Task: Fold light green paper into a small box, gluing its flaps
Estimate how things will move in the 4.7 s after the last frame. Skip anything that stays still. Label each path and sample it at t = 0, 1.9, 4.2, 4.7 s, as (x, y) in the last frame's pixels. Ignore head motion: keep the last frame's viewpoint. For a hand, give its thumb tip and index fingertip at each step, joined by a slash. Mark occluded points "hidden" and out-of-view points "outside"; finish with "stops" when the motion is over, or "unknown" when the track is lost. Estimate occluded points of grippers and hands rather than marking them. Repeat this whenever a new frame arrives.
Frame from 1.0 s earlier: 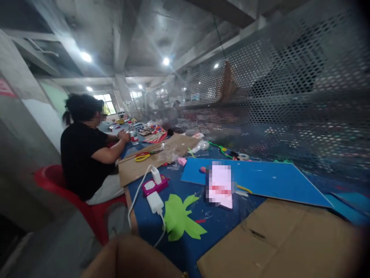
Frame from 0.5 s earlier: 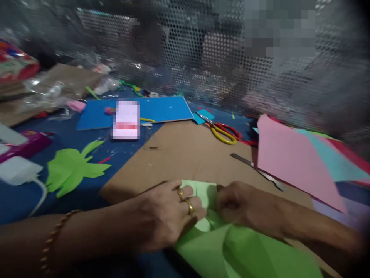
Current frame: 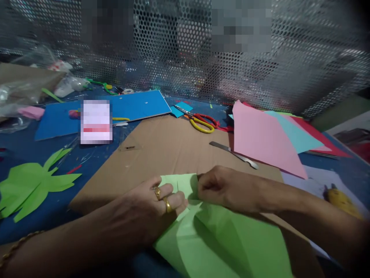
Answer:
light green folded paper sheet: (211, 232) (193, 223) (192, 220) (192, 218)
left hand: (176, 208)/(183, 203) (178, 231)/(193, 219) (181, 223)/(188, 212) (183, 216)/(189, 212)
right hand: (206, 199)/(217, 206) (229, 232)/(208, 222) unknown

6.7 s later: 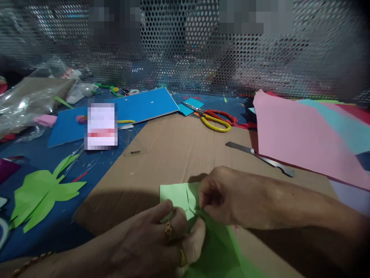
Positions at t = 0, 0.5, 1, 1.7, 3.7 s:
light green folded paper sheet: (210, 239) (210, 241) (212, 247) (217, 254) (192, 275)
left hand: (190, 246)/(201, 230) (191, 248)/(195, 235) (192, 251)/(192, 242) (191, 249)/(193, 234) (187, 235)/(189, 233)
right hand: (216, 214)/(212, 220) (216, 213)/(211, 220) (209, 212)/(205, 212) (210, 213)/(206, 211) (276, 259)/(250, 254)

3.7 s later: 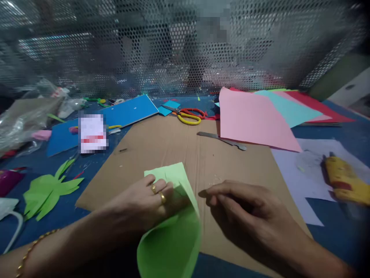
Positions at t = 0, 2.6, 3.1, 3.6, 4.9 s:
light green folded paper sheet: (172, 228) (176, 201) (180, 202) (183, 205) (177, 194)
left hand: (169, 203)/(170, 202) (147, 199)/(165, 198) (143, 201)/(165, 202) (143, 187)/(148, 195) (141, 182)/(161, 175)
right hand: (217, 196)/(204, 199) (179, 171)/(172, 191) (175, 174)/(179, 188) (169, 178)/(180, 192) (168, 188)/(174, 193)

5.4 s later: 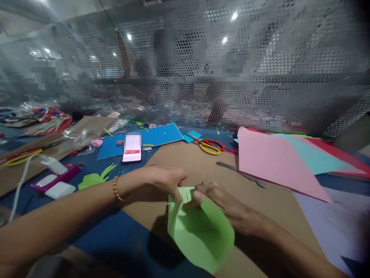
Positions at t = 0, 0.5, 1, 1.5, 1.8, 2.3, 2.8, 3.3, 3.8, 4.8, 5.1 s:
light green folded paper sheet: (199, 228) (203, 223) (209, 230) (212, 232) (212, 233) (211, 233) (209, 234) (206, 233) (207, 238) (212, 237) (215, 234)
left hand: (184, 206)/(180, 189) (183, 206)/(178, 187) (182, 203)/(181, 188) (181, 205)/(177, 189) (182, 206)/(178, 189) (182, 205)/(179, 195) (184, 206)/(179, 197) (185, 212)/(181, 200) (183, 211)/(179, 206) (181, 205)/(182, 203) (180, 203)/(188, 200)
right hand: (195, 195)/(194, 210) (193, 189)/(196, 201) (194, 191)/(194, 187) (192, 193)/(195, 190) (192, 193)/(195, 191) (193, 204)/(188, 188) (198, 214)/(187, 188) (198, 215)/(193, 201) (201, 210)/(196, 201) (201, 199)/(199, 197) (197, 199)/(197, 198)

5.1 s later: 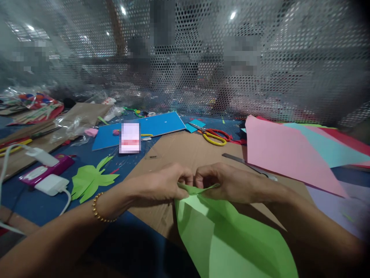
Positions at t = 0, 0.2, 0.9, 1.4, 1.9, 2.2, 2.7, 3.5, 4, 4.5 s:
light green folded paper sheet: (224, 236) (226, 236) (226, 230) (210, 229) (214, 230) (218, 232) (221, 232) (216, 212) (216, 213) (221, 219)
left hand: (184, 199)/(192, 196) (184, 198)/(191, 196) (191, 193)/(194, 183) (194, 189)/(199, 169) (186, 191)/(200, 173) (185, 195)/(204, 178) (207, 181)/(192, 201) (188, 195)/(186, 191) (181, 190)/(182, 187) (187, 203)/(185, 198)
right hand: (204, 195)/(203, 195) (201, 187)/(202, 194) (197, 189)/(199, 189) (196, 180)/(195, 185) (195, 187)/(192, 184) (202, 194)/(199, 188) (206, 195)/(202, 194) (203, 197)/(201, 191) (201, 200)/(198, 191) (204, 199)/(197, 189)

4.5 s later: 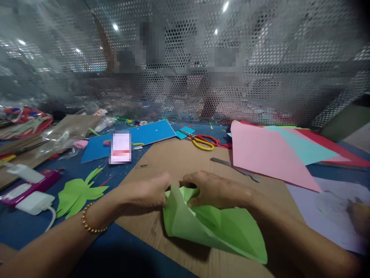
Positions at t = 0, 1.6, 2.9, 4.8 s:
light green folded paper sheet: (208, 222) (216, 245) (221, 242) (218, 257)
left hand: (175, 210)/(174, 205) (178, 209)/(190, 223) (175, 207)/(190, 217) (170, 219)/(182, 234)
right hand: (192, 204)/(185, 195) (201, 210)/(194, 207) (211, 210)/(215, 209) (198, 214)/(193, 213)

